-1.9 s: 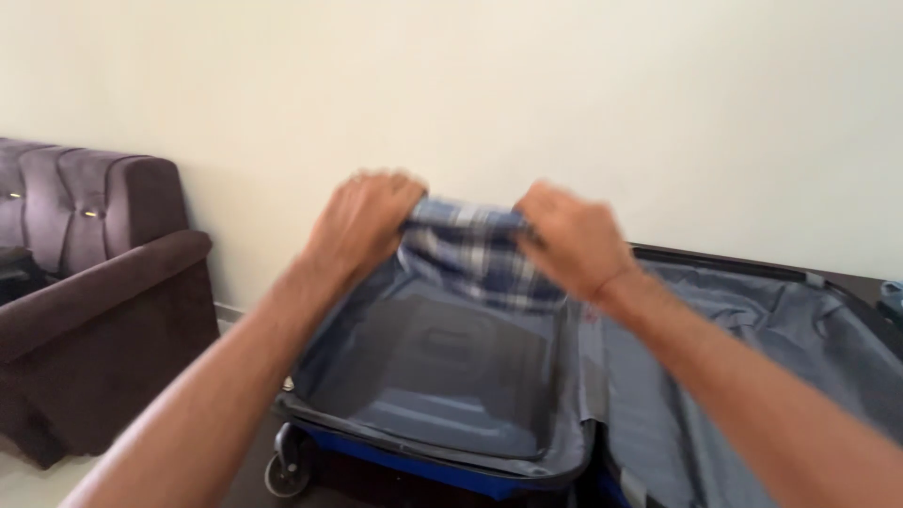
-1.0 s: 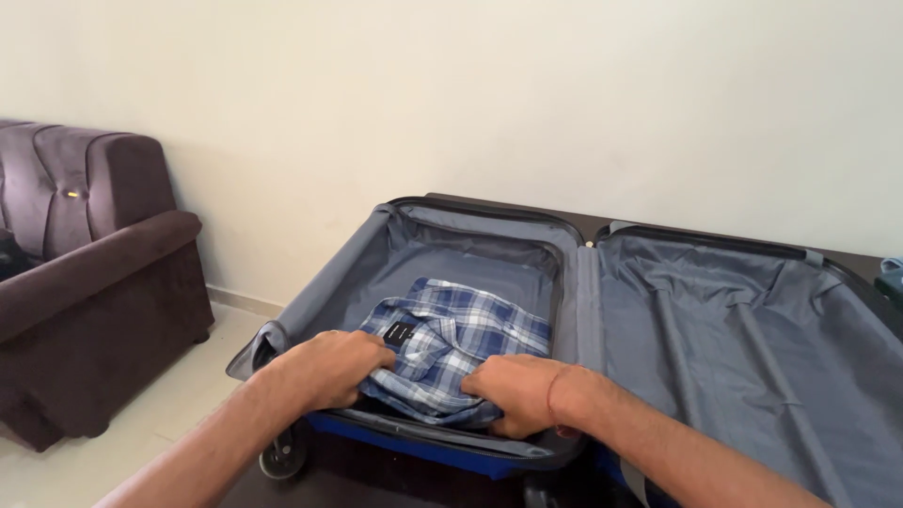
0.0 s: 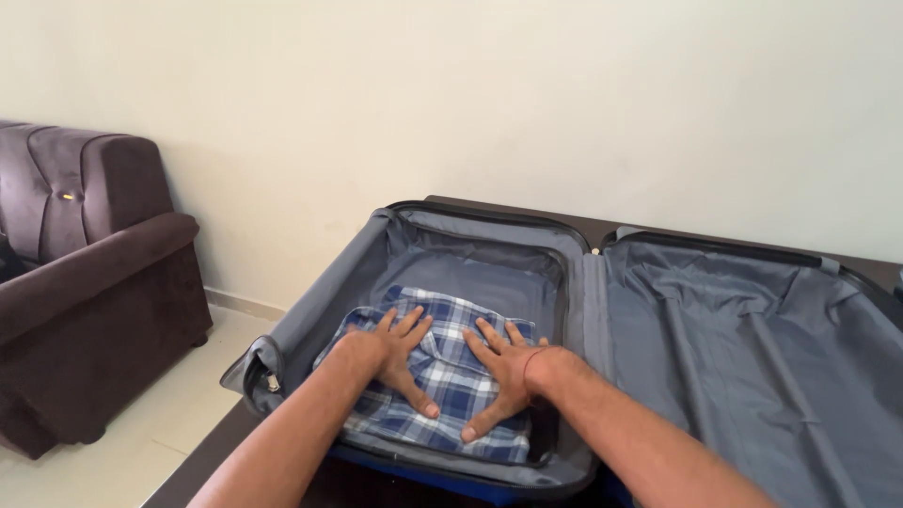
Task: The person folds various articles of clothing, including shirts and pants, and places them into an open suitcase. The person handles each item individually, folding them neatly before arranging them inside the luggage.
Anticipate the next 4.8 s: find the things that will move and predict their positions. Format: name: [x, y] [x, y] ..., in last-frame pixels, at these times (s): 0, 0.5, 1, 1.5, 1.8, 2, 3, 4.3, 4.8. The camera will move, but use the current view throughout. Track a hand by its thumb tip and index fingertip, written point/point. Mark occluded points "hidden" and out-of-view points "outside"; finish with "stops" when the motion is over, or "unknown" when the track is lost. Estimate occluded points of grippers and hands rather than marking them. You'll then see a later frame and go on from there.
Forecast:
left hand: [426, 423]/[430, 317] [462, 358]/[458, 297] [457, 321]/[452, 290] [443, 296]/[461, 275] [460, 338]/[469, 311] [450, 305]/[455, 300] [421, 400]/[415, 401] [335, 433]/[338, 403] [353, 420]/[338, 401]
right hand: [472, 445]/[464, 327] [474, 452]/[465, 329] [468, 429]/[468, 333] [474, 430]/[474, 328] [472, 436]/[468, 322] [484, 459]/[465, 332] [482, 462]/[454, 329] [490, 468]/[455, 342] [497, 422]/[488, 343]

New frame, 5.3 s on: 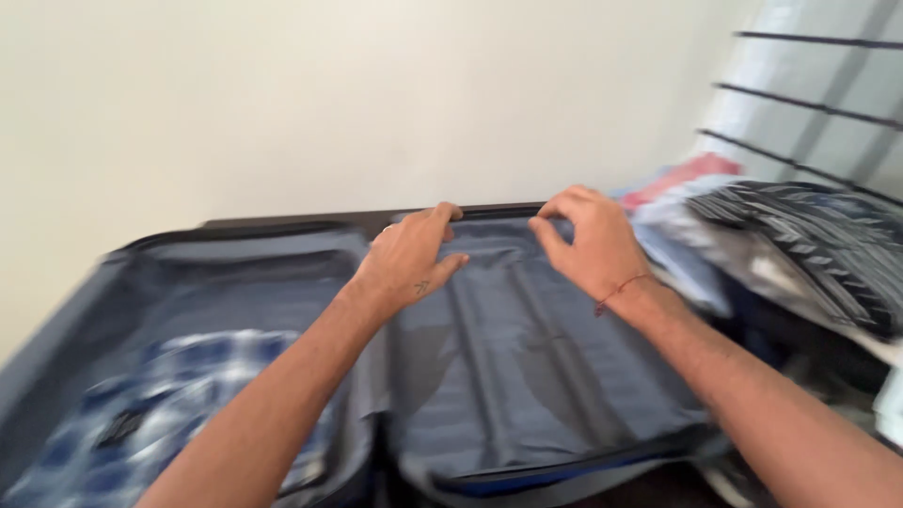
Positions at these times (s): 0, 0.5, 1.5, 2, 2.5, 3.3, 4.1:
black shirt with white stripes: [818, 240] outside outside [767, 170] [281, 281] [225, 405] [202, 420]
left hand: [465, 262]/[455, 224] [883, 327]/outside outside [752, 346]/[792, 334] [246, 322]/[245, 290] [126, 421]/[109, 417] [84, 426]/[59, 399]
right hand: [534, 226]/[543, 221] outside outside outside/[813, 96] [369, 203]/[345, 210] [288, 382]/[316, 332] [258, 475]/[301, 350]

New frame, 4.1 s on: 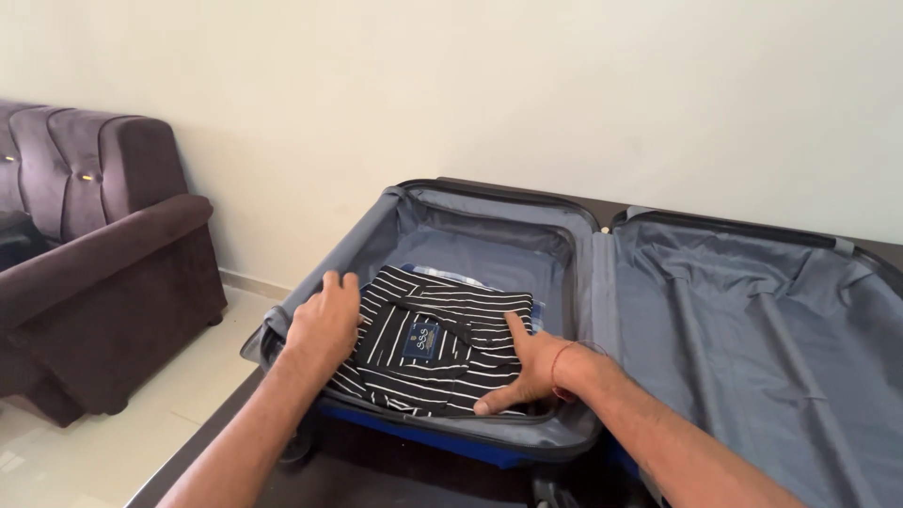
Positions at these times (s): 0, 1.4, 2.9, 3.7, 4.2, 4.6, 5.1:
black shirt with white stripes: [440, 346] [437, 353] [576, 316] stops
left hand: [357, 319]/[346, 293] [350, 406]/[335, 379] [481, 351]/[487, 304] outside outside outside outside
right hand: [482, 410]/[520, 314] [497, 436]/[502, 387] [554, 336]/[584, 322] outside outside unknown

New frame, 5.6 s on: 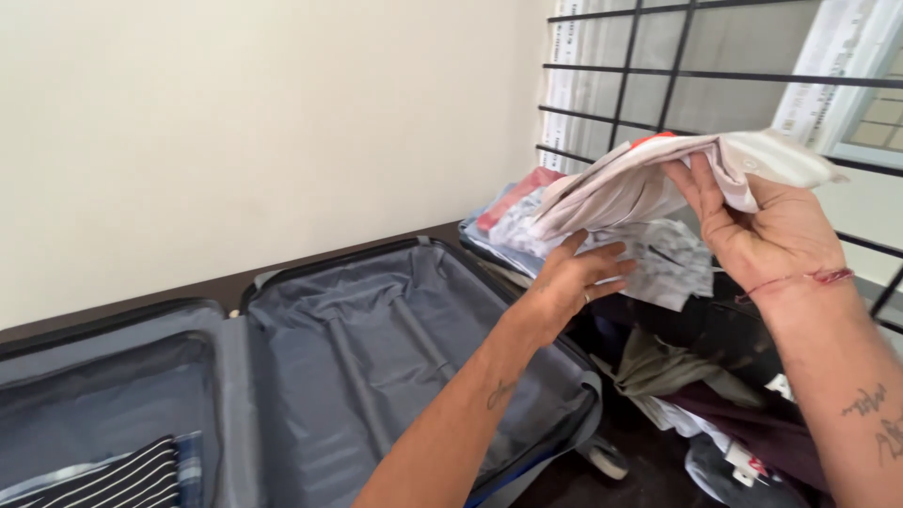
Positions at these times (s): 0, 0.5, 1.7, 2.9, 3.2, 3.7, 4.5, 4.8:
beige and white striped shirt with tags: [670, 176] [425, 204] outside outside outside outside outside outside
left hand: [617, 264]/[577, 226] [361, 250]/[405, 239] outside outside outside outside outside outside
right hand: [728, 161]/[707, 141] [507, 192]/[471, 179] outside outside outside outside outside outside

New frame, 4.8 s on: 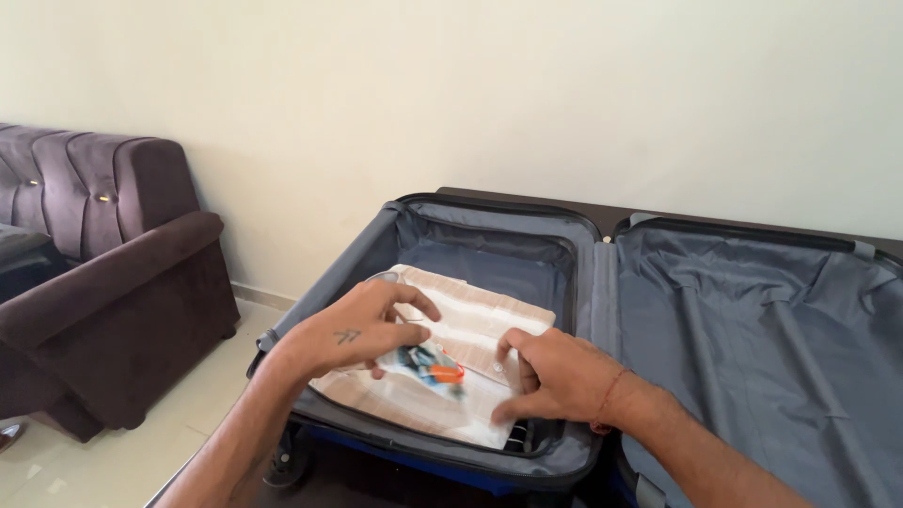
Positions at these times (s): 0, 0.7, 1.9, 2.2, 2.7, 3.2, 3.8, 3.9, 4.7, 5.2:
beige and white striped shirt with tags: [444, 353] [425, 353] [431, 369] stops
left hand: [425, 332]/[425, 317] [461, 390]/[485, 357] [462, 349]/[444, 285] [411, 340]/[387, 283] [409, 341]/[389, 290] [437, 310]/[424, 264] [438, 329]/[413, 288] [436, 328]/[411, 288] [438, 335]/[425, 291] [503, 302]/[480, 272]
right hand: [498, 418]/[504, 360] [526, 345]/[520, 307] [491, 385]/[487, 326] [498, 451]/[435, 355] [520, 427]/[497, 433] [465, 369]/[478, 310] [472, 394]/[503, 291] [472, 354]/[537, 288] [460, 388]/[491, 307] [579, 347]/[604, 291]

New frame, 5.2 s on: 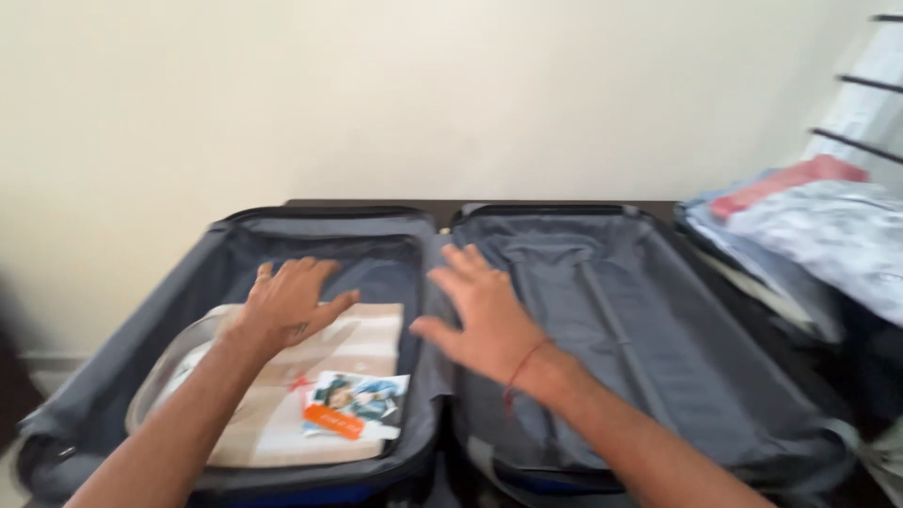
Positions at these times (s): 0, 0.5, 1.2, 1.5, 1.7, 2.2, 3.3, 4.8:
grey and white mottled shirt: [840, 237] [840, 237] outside outside [862, 193] [391, 226] [212, 385] [194, 387]
left hand: [353, 302]/[329, 276] [785, 240]/[755, 234] [854, 240]/outside [783, 195]/[881, 189] [674, 175]/[749, 161] [339, 205]/[404, 167] [121, 352]/[102, 326] [126, 387]/[105, 367]
right hand: [418, 330]/[436, 274] [875, 291]/outside outside outside [811, 268]/[820, 218] [511, 301]/[442, 233] [268, 476]/[192, 436] [307, 399]/[313, 356]

